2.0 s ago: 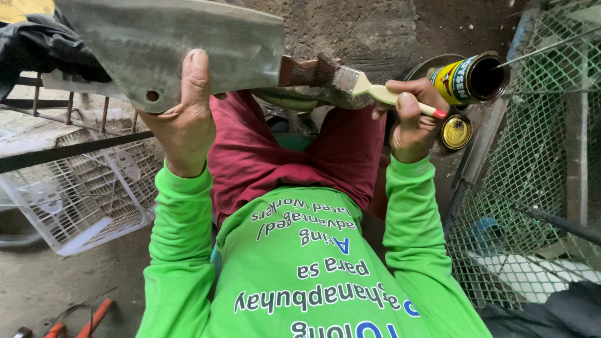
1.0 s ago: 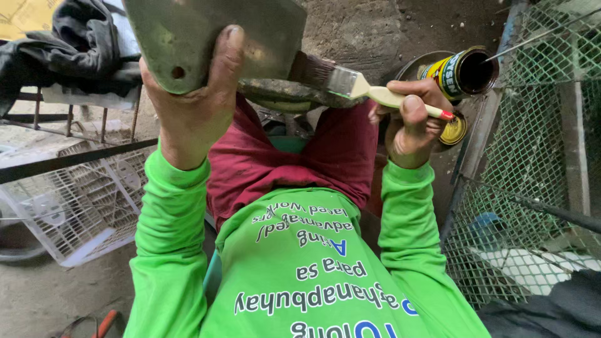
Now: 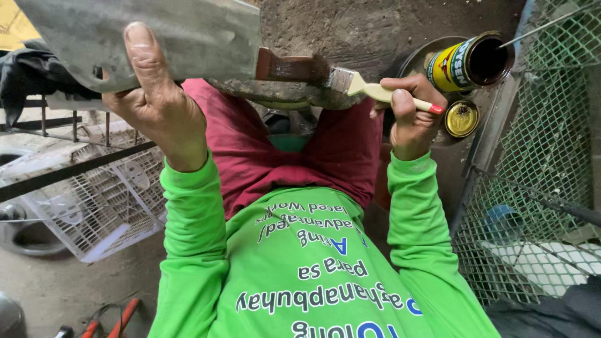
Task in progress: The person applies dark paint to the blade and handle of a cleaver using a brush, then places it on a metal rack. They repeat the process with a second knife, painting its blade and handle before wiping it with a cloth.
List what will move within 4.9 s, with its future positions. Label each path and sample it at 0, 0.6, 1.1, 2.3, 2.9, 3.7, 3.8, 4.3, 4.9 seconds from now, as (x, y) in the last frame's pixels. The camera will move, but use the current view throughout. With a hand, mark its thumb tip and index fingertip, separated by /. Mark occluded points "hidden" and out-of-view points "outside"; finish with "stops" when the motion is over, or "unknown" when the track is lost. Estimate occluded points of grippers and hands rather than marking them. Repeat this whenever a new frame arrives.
steel cleaver with wooden handle: (174, 42) (165, 33) (170, 49) (184, 114) (215, 61) (230, 61) (232, 59) (230, 58) (199, 53)
paintbrush with red-tipped cream handle: (374, 90) (402, 121) (405, 124) (495, 69) (507, 94) (500, 107) (494, 104) (493, 115) (502, 100)
left hand: (143, 46)/(139, 25) (118, 34)/(116, 15) (143, 77)/(145, 44) (117, 114)/(157, 108) (171, 57)/(190, 51) (197, 27)/(202, 7) (202, 22)/(206, 0) (197, 8)/outside (138, 8)/outside
right hand: (402, 90)/(389, 85) (446, 140)/(428, 121) (443, 144)/(426, 126) (506, 57)/(501, 61) (537, 94)/(521, 92) (525, 119)/(515, 112) (519, 115)/(509, 109) (517, 127)/(507, 118) (524, 109)/(515, 101)

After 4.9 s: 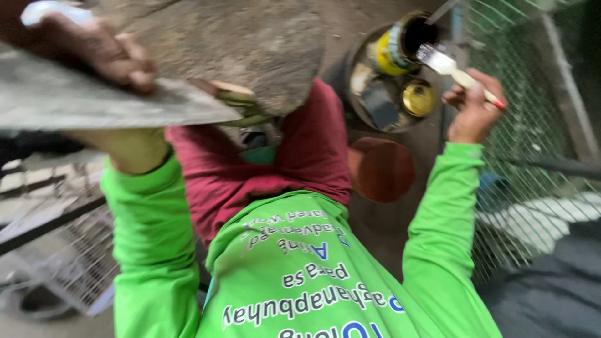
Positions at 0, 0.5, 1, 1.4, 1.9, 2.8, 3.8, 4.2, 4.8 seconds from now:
steel cleaver with wooden handle: (117, 101) (110, 172) (107, 185) (107, 186) (107, 178) (113, 177) (107, 177) (106, 176) (97, 159)
paintbrush with red-tipped cream handle: (458, 75) (363, 119) (287, 109) (297, 105) (321, 99) (252, 105) (291, 88) (269, 94) (307, 93)
left hand: (35, 76)/(34, 2) outside/(29, 67) outside/(26, 108) outside/(28, 111) outside/(28, 100) outside/(53, 96) outside/(46, 102) outside/(47, 100) outside/(29, 78)
right hand: (481, 80)/(472, 73) (399, 124)/(386, 117) (323, 101)/(305, 97) (324, 96)/(309, 95) (351, 93)/(335, 89) (271, 96)/(258, 96) (316, 71)/(300, 73) (296, 75)/(280, 79) (328, 85)/(314, 85)

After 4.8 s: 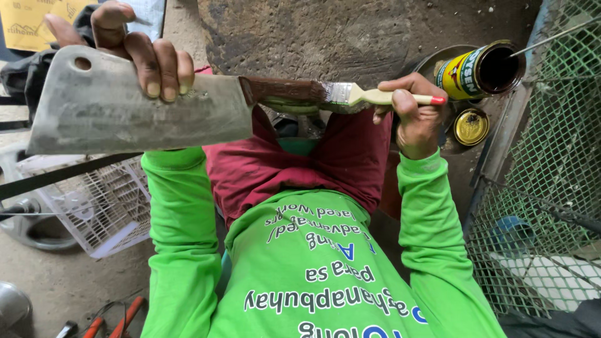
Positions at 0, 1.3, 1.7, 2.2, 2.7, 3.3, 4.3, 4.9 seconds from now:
steel cleaver with wooden handle: (160, 111) (169, 67) (274, 19) (221, 38) (168, 55) (160, 82) (163, 78) (162, 76)
paintbrush with red-tipped cream handle: (376, 96) (393, 96) (394, 102) (371, 90) (345, 88) (345, 81) (363, 96) (345, 85)
left hand: (47, 36)/(127, 16) (126, 54)/(169, 33) outside (100, 25)/(166, 15) (100, 49)/(140, 40) (118, 49)/(134, 65) (111, 46)/(138, 57) (117, 37)/(149, 56)
right hand: (400, 93)/(385, 89) (426, 102)/(413, 91) (436, 112)/(417, 99) (413, 93)/(395, 84) (377, 90)/(361, 82) (386, 86)/(368, 76) (400, 116)/(386, 95) (380, 96)/(368, 83)

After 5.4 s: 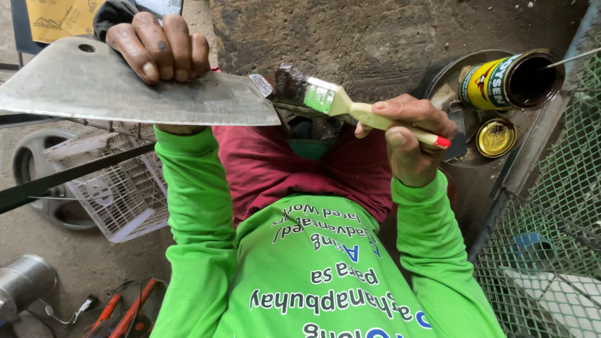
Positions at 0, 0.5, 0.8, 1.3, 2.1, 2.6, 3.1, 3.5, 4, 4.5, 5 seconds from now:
steel cleaver with wooden handle: (167, 96) (168, 92) (167, 89) (168, 81) (180, 48) (165, 69) (170, 82) (182, 111) (192, 130) (204, 151) (204, 152)
paintbrush with red-tipped cream handle: (359, 111) (351, 110) (354, 111) (356, 107) (367, 131) (336, 157) (327, 157) (339, 171) (346, 177) (343, 175) (341, 172)
left hand: (114, 73)/(151, 75) (116, 69)/(148, 71) (122, 57)/(149, 67) (117, 54)/(146, 58) (81, 49)/(150, 36) (94, 87)/(134, 52) (114, 106)/(146, 73) (174, 120)/(170, 104) (224, 134)/(208, 123) (234, 158)/(219, 137) (237, 158)/(219, 141)
right hand: (395, 132)/(383, 110) (388, 127)/(375, 107) (391, 127)/(380, 108) (389, 116)/(377, 100) (400, 145)/(386, 126) (347, 185)/(347, 169) (338, 182)/(331, 172) (347, 197)/(344, 190) (350, 205)/(351, 194) (350, 201)/(349, 191) (345, 200)/(346, 188)

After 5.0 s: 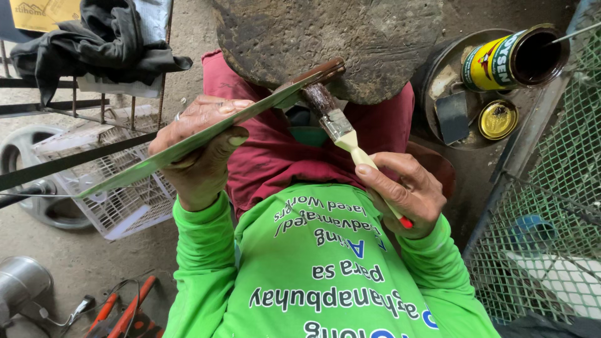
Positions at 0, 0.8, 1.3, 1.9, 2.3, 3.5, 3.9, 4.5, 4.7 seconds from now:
steel cleaver with wooden handle: (211, 131) (216, 139) (218, 139) (219, 144) (220, 144) (181, 113) (178, 107) (180, 115) (181, 115)
paintbrush with red-tipped cream handle: (355, 152) (359, 151) (356, 152) (353, 157) (352, 160) (376, 143) (359, 128) (349, 108) (350, 113)
left hand: (247, 138)/(228, 119) (251, 139)/(237, 119) (253, 140)/(238, 119) (255, 141)/(240, 120) (254, 143)/(240, 121) (197, 127)/(192, 108) (193, 120)/(187, 101) (193, 123)/(184, 104) (193, 126)/(187, 106)
right hand: (359, 183)/(362, 168) (366, 180)/(364, 167) (361, 178)/(362, 166) (355, 188)/(356, 173) (356, 188)/(354, 175) (410, 162)/(395, 138) (398, 143)/(380, 122) (384, 113)/(366, 97) (377, 124)/(365, 106)

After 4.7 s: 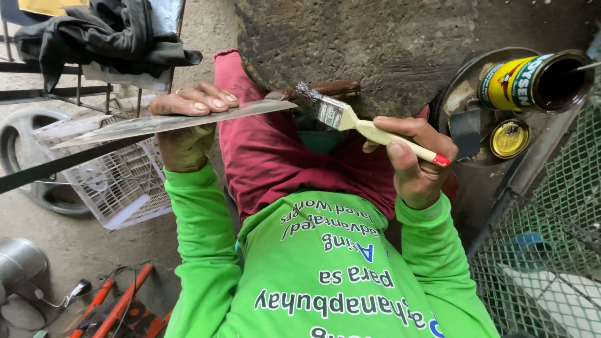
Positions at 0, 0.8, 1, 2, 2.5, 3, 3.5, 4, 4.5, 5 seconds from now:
steel cleaver with wooden handle: (197, 119) (191, 107) (192, 104) (200, 136) (208, 143) (193, 105) (178, 79) (190, 107) (199, 134) (191, 135)
paintbrush with red-tipped cream handle: (368, 128) (426, 117) (408, 121) (364, 143) (390, 131) (393, 134) (389, 143) (415, 131) (394, 124) (404, 110)
left hand: (209, 131)/(203, 111) (201, 121)/(196, 101) (201, 119)/(196, 99) (221, 145)/(216, 125) (224, 150)/(219, 130) (211, 117)/(199, 103) (211, 92)/(193, 79) (221, 115)/(201, 94) (224, 144)/(216, 121) (213, 145)/(208, 121)
right hand: (396, 142)/(384, 122) (456, 132)/(441, 115) (447, 139)/(426, 117) (367, 168)/(371, 147) (416, 152)/(402, 125) (430, 154)/(413, 129) (430, 165)/(413, 138) (450, 142)/(436, 123) (438, 133)/(413, 114) (439, 116)/(420, 99)

